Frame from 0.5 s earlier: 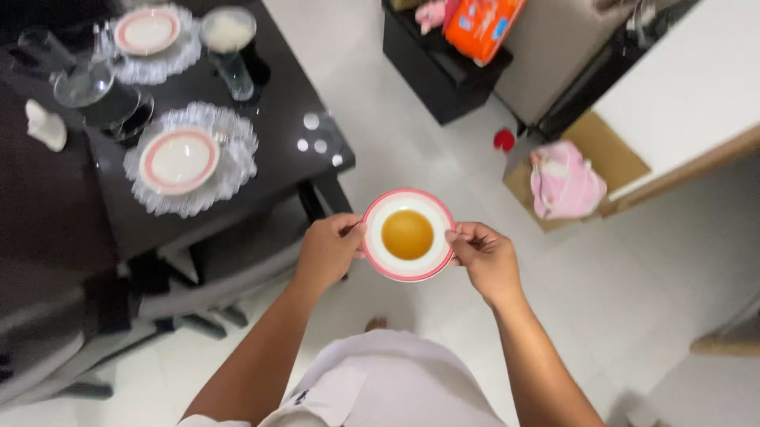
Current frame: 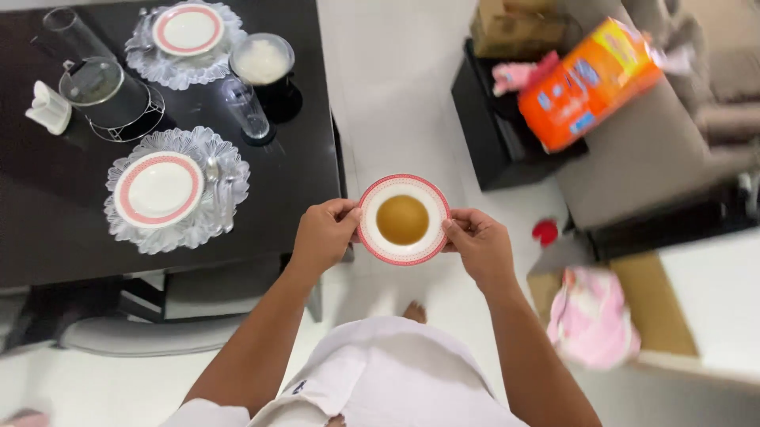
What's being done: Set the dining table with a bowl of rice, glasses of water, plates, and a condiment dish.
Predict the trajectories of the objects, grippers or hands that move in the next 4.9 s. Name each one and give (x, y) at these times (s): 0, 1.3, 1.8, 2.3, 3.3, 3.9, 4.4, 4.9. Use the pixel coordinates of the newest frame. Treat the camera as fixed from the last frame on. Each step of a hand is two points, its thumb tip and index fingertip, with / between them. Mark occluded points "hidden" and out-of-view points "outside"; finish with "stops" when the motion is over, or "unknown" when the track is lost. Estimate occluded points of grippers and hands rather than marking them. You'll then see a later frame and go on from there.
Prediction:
small red-rimmed condiment dish with sauce: (403, 219) outside (173, 29) (176, 85) (197, 114) stops
left hand: (359, 210)/(364, 209) (232, 5)/(233, 11) (156, 44)/(157, 48) (170, 105)/(173, 111) (198, 133)/(200, 137) (196, 133)/(200, 139) (180, 136)/(199, 141) (315, 146)/(325, 154)
right hand: (447, 219)/(443, 214) outside outside/(177, 5) (173, 57)/(173, 61) (191, 87)/(189, 89) (191, 90)/(189, 92) (194, 37)/(198, 38) (327, 53)/(323, 52)

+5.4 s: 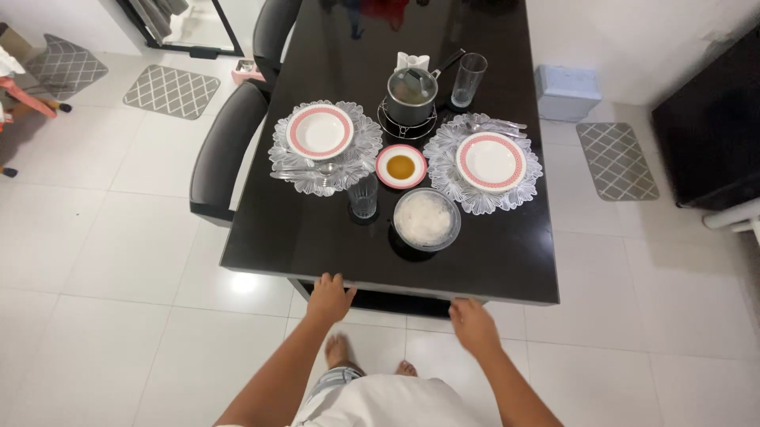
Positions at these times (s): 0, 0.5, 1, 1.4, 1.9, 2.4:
left hand: (353, 291)/(335, 275) (355, 251)/(335, 208) (352, 251)/(330, 199) (235, 217)/(291, 188) (340, 233)/(323, 226) (236, 214)/(302, 184)
right hand: (452, 313)/(454, 305) (433, 254)/(461, 217) (404, 255)/(437, 207) (505, 243)/(479, 204) (423, 243)/(440, 230) (481, 246)/(448, 196)

